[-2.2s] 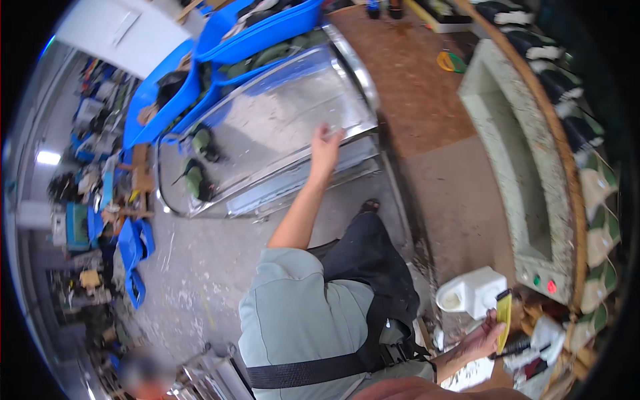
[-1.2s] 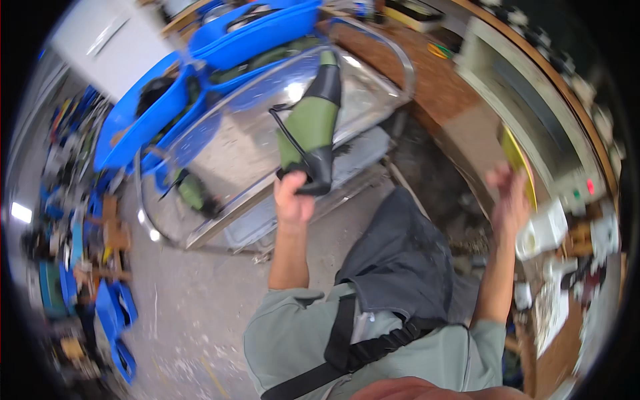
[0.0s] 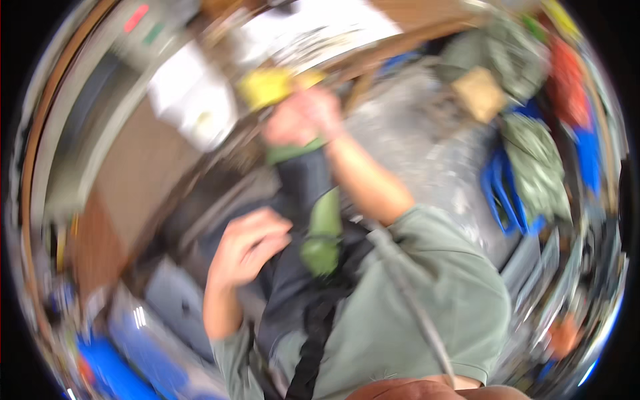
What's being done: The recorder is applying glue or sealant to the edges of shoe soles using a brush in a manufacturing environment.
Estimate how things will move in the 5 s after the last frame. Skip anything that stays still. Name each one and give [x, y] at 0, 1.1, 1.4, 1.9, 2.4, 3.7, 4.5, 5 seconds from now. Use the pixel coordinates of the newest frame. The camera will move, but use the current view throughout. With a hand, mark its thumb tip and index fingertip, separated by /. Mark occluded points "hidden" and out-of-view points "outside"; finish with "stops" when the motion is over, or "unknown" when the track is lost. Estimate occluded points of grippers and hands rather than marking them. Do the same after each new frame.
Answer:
green and black shoe: [310, 200] [412, 237] [351, 205] [326, 217] [315, 205] [133, 183] [139, 190] [142, 225]
yellow glue brush: [275, 87] [390, 82] [385, 78] [355, 76] [293, 76] [225, 110] [185, 129] [173, 160]
left hand: [280, 240]/[280, 234] [317, 221]/[317, 214] [310, 234]/[325, 225] [319, 254]/[317, 245] [289, 266]/[277, 233] [208, 188]/[172, 185] [213, 199]/[178, 214] [221, 226]/[188, 253]
right hand: [300, 71]/[302, 106] [405, 83]/[393, 126] [400, 81]/[395, 124] [360, 77]/[349, 73] [315, 69]/[320, 107] [218, 114]/[219, 110] [186, 121]/[186, 115] [171, 160]/[170, 139]

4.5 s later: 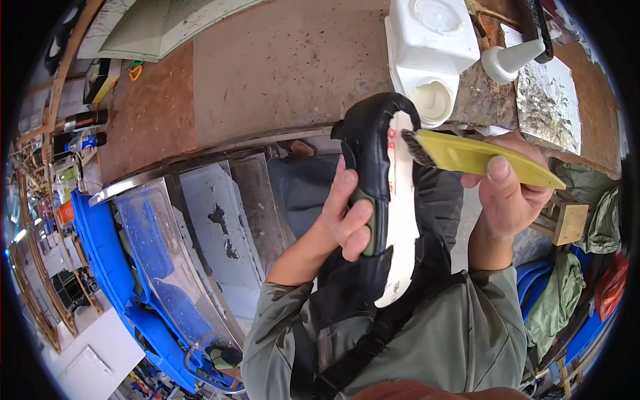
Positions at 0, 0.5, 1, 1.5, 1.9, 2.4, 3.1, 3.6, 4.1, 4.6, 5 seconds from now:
green and black shoe: [384, 200] [395, 252] [405, 275] [385, 241] [359, 167] [377, 178] [378, 271] [384, 292] [385, 287] [388, 293] [374, 305]
yellow glue brush: [480, 159] [497, 251] [481, 339] [512, 217] [458, 112] [472, 159] [470, 310] [468, 348] [464, 353] [471, 354] [458, 376]
left hand: [391, 203]/[365, 218] [396, 253]/[373, 295] [399, 271]/[378, 322] [380, 223]/[356, 260] [362, 156]/[321, 147] [380, 177]/[343, 181] [381, 276]/[370, 308] [388, 288]/[378, 321] [384, 266]/[379, 300] [389, 268]/[385, 305] [378, 287]/[379, 337]
right hand: [496, 160]/[492, 143] [502, 257]/[515, 221] [480, 350]/[487, 339] [523, 222]/[515, 199] [452, 113]/[452, 106] [479, 155]/[471, 141] [476, 327]/[486, 300] [467, 357]/[475, 345] [462, 360]/[472, 350] [476, 361]/[478, 352] [461, 382]/[467, 377]

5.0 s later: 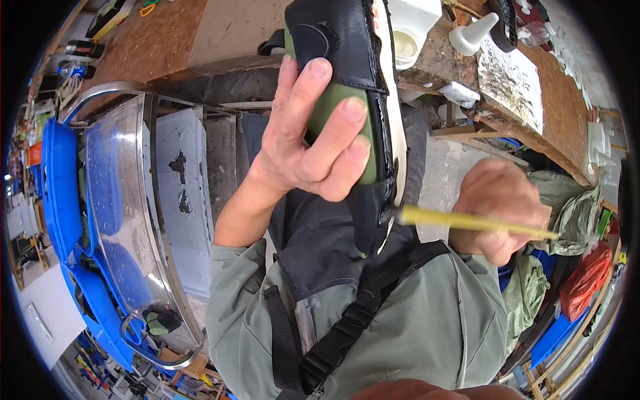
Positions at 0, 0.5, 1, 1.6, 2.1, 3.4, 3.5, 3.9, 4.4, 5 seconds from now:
green and black shoe: [352, 115] [349, 121] [347, 117] [342, 108] [312, 70] [355, 110] [359, 115] [376, 140] [387, 148] [397, 157]
yellow glue brush: [472, 223] [482, 153] [479, 166] [454, 135] [427, 57] [454, 142] [459, 153] [475, 171] [484, 175] [494, 187]
left hand: [353, 118]/[362, 136] [355, 130]/[364, 168] [349, 136]/[345, 172] [338, 112]/[300, 113] [346, 72]/[308, 36] [357, 112]/[324, 45] [362, 120]/[329, 50] [378, 154]/[358, 76] [396, 203]/[391, 114] [388, 219]/[414, 153]
right hand: [478, 238]/[484, 216] [487, 178]/[495, 141] [490, 189]/[492, 160] [471, 136]/[462, 114] [421, 56]/[422, 52] [457, 160]/[460, 125] [464, 174]/[465, 139] [483, 197]/[485, 156] [492, 207]/[492, 164] [507, 214]/[506, 184]

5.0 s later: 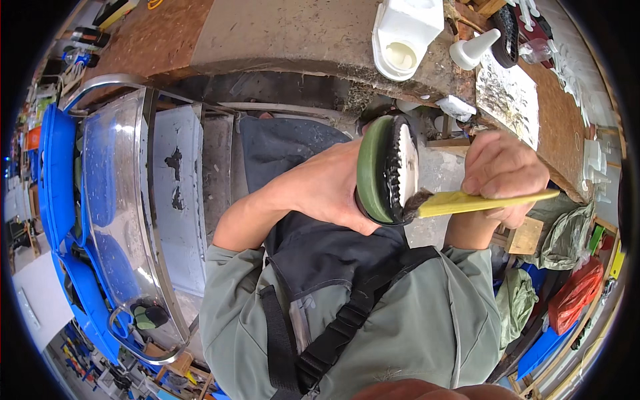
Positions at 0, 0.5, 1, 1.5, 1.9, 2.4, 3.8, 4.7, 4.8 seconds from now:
green and black shoe: [388, 168] [331, 103] [329, 99] [360, 112] [346, 94] [312, 92] [354, 88] [353, 107] [351, 107]
yellow glue brush: [480, 202] [479, 165] [481, 183] [472, 182] [502, 113] [422, 70] [446, 92] [455, 136] [453, 143]
left hand: [376, 228]/[405, 165] [339, 93]/[303, 57] [332, 83]/[293, 43] [374, 162]/[364, 94] [365, 153]/[372, 95] [285, 70]/[312, 69] [353, 115]/[350, 55] [365, 105]/[353, 56] [364, 106]/[353, 55]
right hand: [491, 229]/[492, 200] [493, 172]/[490, 144] [494, 206]/[498, 177] [481, 209]/[485, 187] [513, 114]/[505, 98] [415, 70]/[416, 66] [461, 102]/[452, 81] [466, 156]/[462, 125] [467, 164]/[461, 133]

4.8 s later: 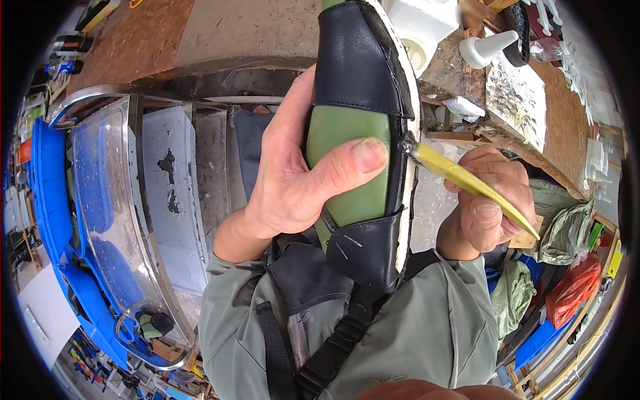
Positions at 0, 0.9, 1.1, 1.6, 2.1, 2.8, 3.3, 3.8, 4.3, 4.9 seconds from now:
green and black shoe: [363, 142] [357, 149] [355, 151] [357, 146] [356, 152] [365, 154] [315, 92] [310, 65] [333, 69] [324, 138]
yellow glue brush: [475, 185] [475, 213] [476, 216] [487, 183] [492, 186] [487, 75] [456, 73] [440, 70] [438, 93] [444, 236]
left hand: [381, 149]/[363, 69] [390, 161]/[348, 62] [386, 167]/[343, 62] [386, 180]/[343, 74] [384, 169]/[356, 86] [349, 205]/[357, 91] [281, 77]/[307, 57] [281, 47]/[298, 42] [303, 44]/[319, 30] [274, 87]/[308, 61]
right hand: [487, 211]/[485, 175] [484, 233]/[485, 201] [485, 239]/[484, 207] [485, 208]/[501, 177] [478, 207]/[495, 172] [506, 78]/[491, 52] [461, 71]/[456, 68] [437, 65]/[433, 63] [444, 93]/[441, 78] [449, 258]/[451, 220]

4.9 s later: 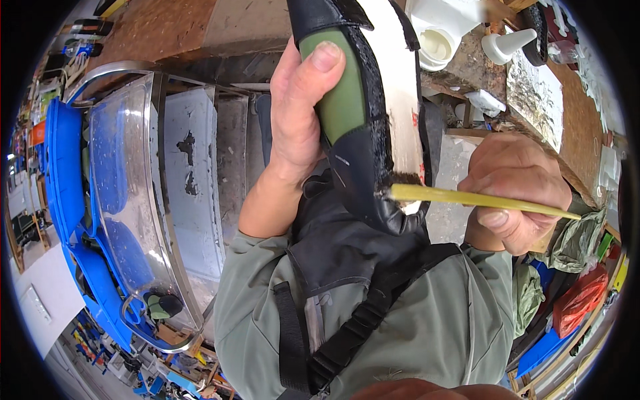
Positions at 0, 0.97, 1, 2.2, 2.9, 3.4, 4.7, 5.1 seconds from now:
green and black shoe: [365, 105] [384, 155] [382, 150] [350, 111] [357, 89] [364, 118] [328, 168] [175, 30]
yellow glue brush: [480, 200] [494, 208] [493, 205] [550, 206] [507, 140] [482, 251] [565, 125] [527, 93]
left hand: [323, 50]/[349, 35] [364, 81]/[410, 95] [353, 75]/[403, 84] [281, 61]/[341, 36] [311, 49]/[338, 32] [309, 61]/[341, 45] [317, 134]/[401, 144] [127, 21]/outside
right hand: [485, 222]/[487, 184] [489, 241]/[483, 204] [494, 227]/[488, 186] [577, 205]/[565, 186] [525, 142]/[513, 120] [479, 272]/[487, 247] [579, 136]/[572, 115] [544, 95]/[536, 76]

